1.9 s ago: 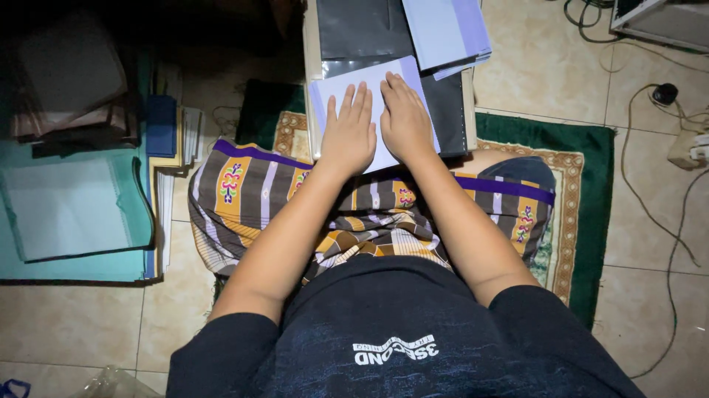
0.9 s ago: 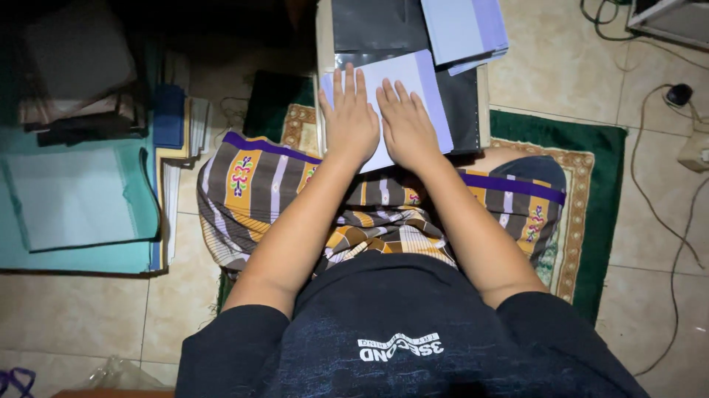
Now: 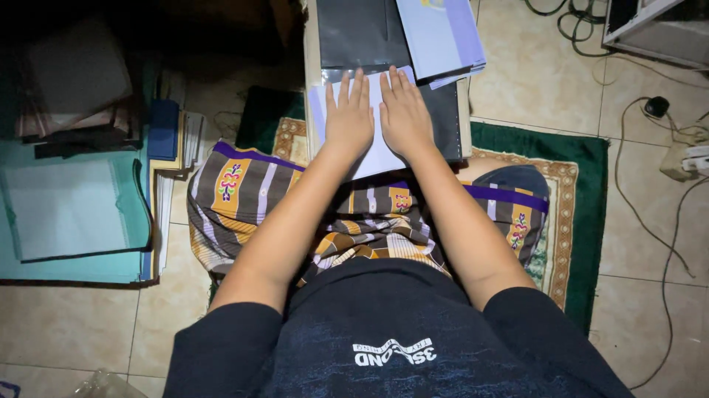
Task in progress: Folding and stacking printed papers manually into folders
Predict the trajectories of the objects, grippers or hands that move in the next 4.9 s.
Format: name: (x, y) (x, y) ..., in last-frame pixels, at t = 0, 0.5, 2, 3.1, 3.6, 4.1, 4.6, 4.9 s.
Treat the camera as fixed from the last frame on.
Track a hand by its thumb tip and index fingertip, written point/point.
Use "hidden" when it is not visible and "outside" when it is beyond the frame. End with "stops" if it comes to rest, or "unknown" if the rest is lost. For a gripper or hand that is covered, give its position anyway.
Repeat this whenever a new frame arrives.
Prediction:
folded lavender printed sheet: (441, 33) (441, 33) (441, 33) (435, 25) (388, 94) (366, 110) (374, 118) (374, 120)
left hand: (373, 110)/(366, 80) (367, 106)/(357, 74) (351, 127)/(342, 93) (347, 124)/(337, 90) (331, 108)/(326, 89) (335, 131)/(322, 89) (343, 90)/(340, 66) (345, 99)/(333, 71)
right hand: (382, 105)/(383, 75) (383, 106)/(383, 76) (370, 134)/(354, 102) (413, 66)/(462, 34) (364, 148)/(357, 127) (379, 168)/(407, 116) (395, 172)/(411, 117) (394, 172)/(412, 121)

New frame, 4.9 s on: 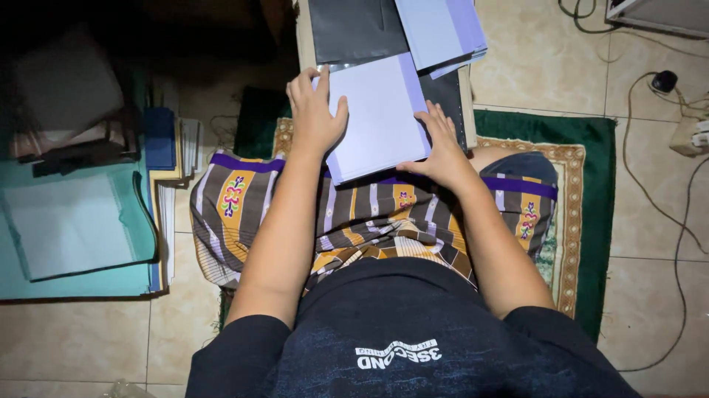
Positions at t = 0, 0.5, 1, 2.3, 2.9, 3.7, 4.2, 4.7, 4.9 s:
folded lavender printed sheet: (441, 30) (441, 30) (441, 30) (441, 30) (441, 30) (438, 12) (444, 22) (382, 105) (378, 108)
left hand: (342, 98)/(329, 70) (352, 112)/(333, 83) (358, 115)/(345, 80) (370, 119)/(364, 89) (367, 118)/(361, 85) (368, 117)/(360, 82) (369, 108)/(358, 81) (349, 125)/(343, 83) (348, 123)/(341, 85)
right hand: (398, 170)/(413, 116) (393, 170)/(411, 123) (375, 152)/(376, 119) (379, 117)/(376, 87) (359, 79)/(368, 53) (423, 40)/(458, 12) (425, 70)/(429, 49) (409, 124)/(431, 93) (405, 140)/(424, 106)

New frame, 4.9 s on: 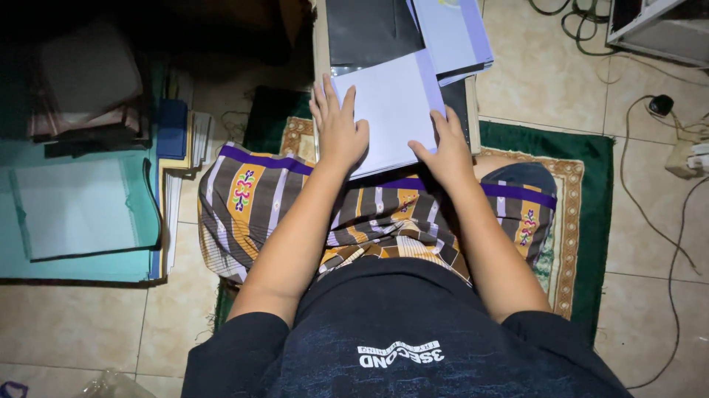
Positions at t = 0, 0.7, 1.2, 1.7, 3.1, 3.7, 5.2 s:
folded lavender printed sheet: (388, 112) (374, 120) stops
folded lavender printed sheet: (453, 32) (453, 32) (453, 32) (453, 32) (453, 32) (453, 32) (445, 16)
left hand: (358, 125)/(353, 88) (364, 119)/(353, 82) (362, 117)/(350, 80) (362, 116)/(348, 81) (362, 104)/(351, 72) (372, 110)/(355, 77) (383, 133)/(378, 102)
right hand: (412, 144)/(432, 113) (383, 143)/(373, 117) (386, 150)/(368, 119) (385, 144)/(372, 116) (380, 123)/(372, 95) (401, 125)/(405, 94) (449, 55)/(480, 16)

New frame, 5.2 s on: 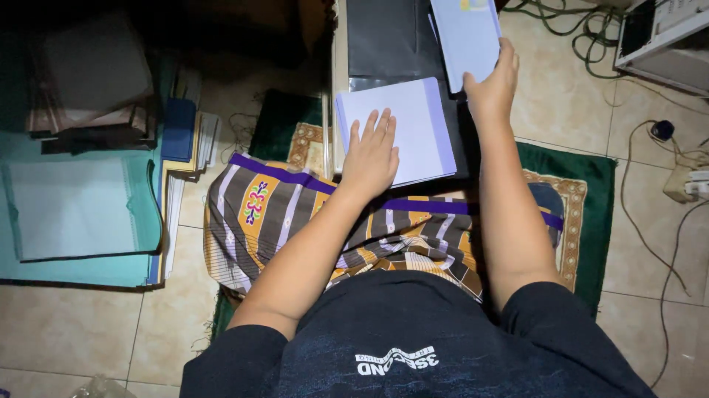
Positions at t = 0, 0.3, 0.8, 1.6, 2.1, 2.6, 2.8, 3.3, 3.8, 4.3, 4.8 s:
folded lavender printed sheet: (468, 39) (434, 93) (394, 130) stops
left hand: (396, 150)/(394, 118) (372, 123)/(359, 97) (371, 143)/(349, 100) (383, 137)/(375, 106) (380, 137)/(373, 104) (380, 136)/(372, 103) (380, 137)/(373, 104) (378, 133)/(370, 102) (385, 138)/(377, 105) (374, 112)/(366, 79) (376, 113)/(368, 81)
right hand: (466, 76)/(501, 40) (419, 143)/(416, 128) (418, 149)/(446, 117) (392, 145)/(381, 119) (390, 133)/(382, 104) (397, 153)/(390, 124) (383, 130)/(381, 87) (393, 144)/(386, 116) (419, 125)/(421, 95) (401, 156)/(399, 124) (384, 120)/(381, 92)

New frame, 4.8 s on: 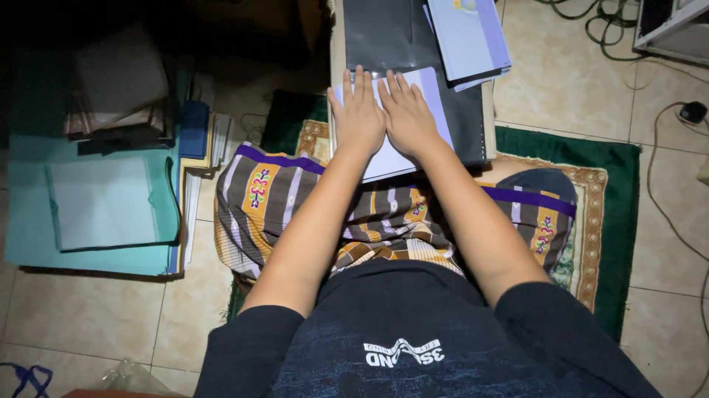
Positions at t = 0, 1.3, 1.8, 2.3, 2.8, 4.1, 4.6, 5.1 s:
left hand: (376, 105)/(367, 74) (396, 110)/(390, 80) (374, 121)/(363, 92) (375, 120)/(360, 90) (376, 120)/(359, 90) (378, 115)/(365, 83) stops
right hand: (383, 111)/(379, 83) (412, 118)/(418, 87) (411, 123)/(416, 94) (388, 115)/(373, 87) (394, 141)/(379, 114) (404, 155)/(392, 128) (389, 112)/(381, 82) (409, 112)/(406, 84)

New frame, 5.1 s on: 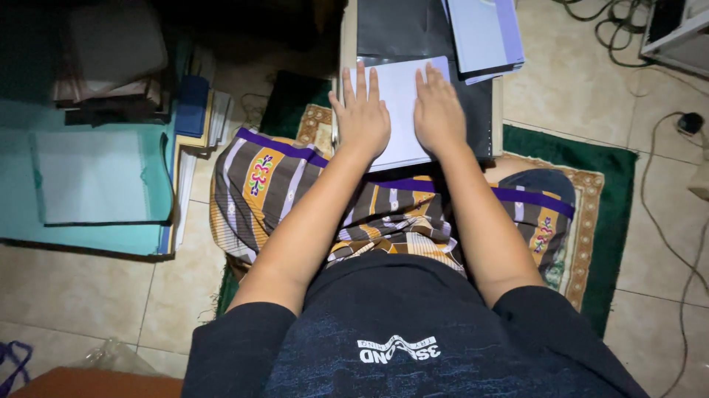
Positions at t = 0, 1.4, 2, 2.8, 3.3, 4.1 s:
folded lavender printed sheet: (485, 32) (485, 32) (481, 17) (401, 108) stops
left hand: (384, 105)/(373, 70) (383, 124)/(385, 96) (384, 113)/(373, 85) (367, 119)/(351, 78) (379, 114)/(360, 82) (389, 102)/(380, 71)
right hand: (417, 102)/(415, 73) (420, 104)/(421, 79) (463, 57)/(517, 23) (422, 128)/(448, 104) (415, 138)/(445, 114) (401, 131)/(396, 99)

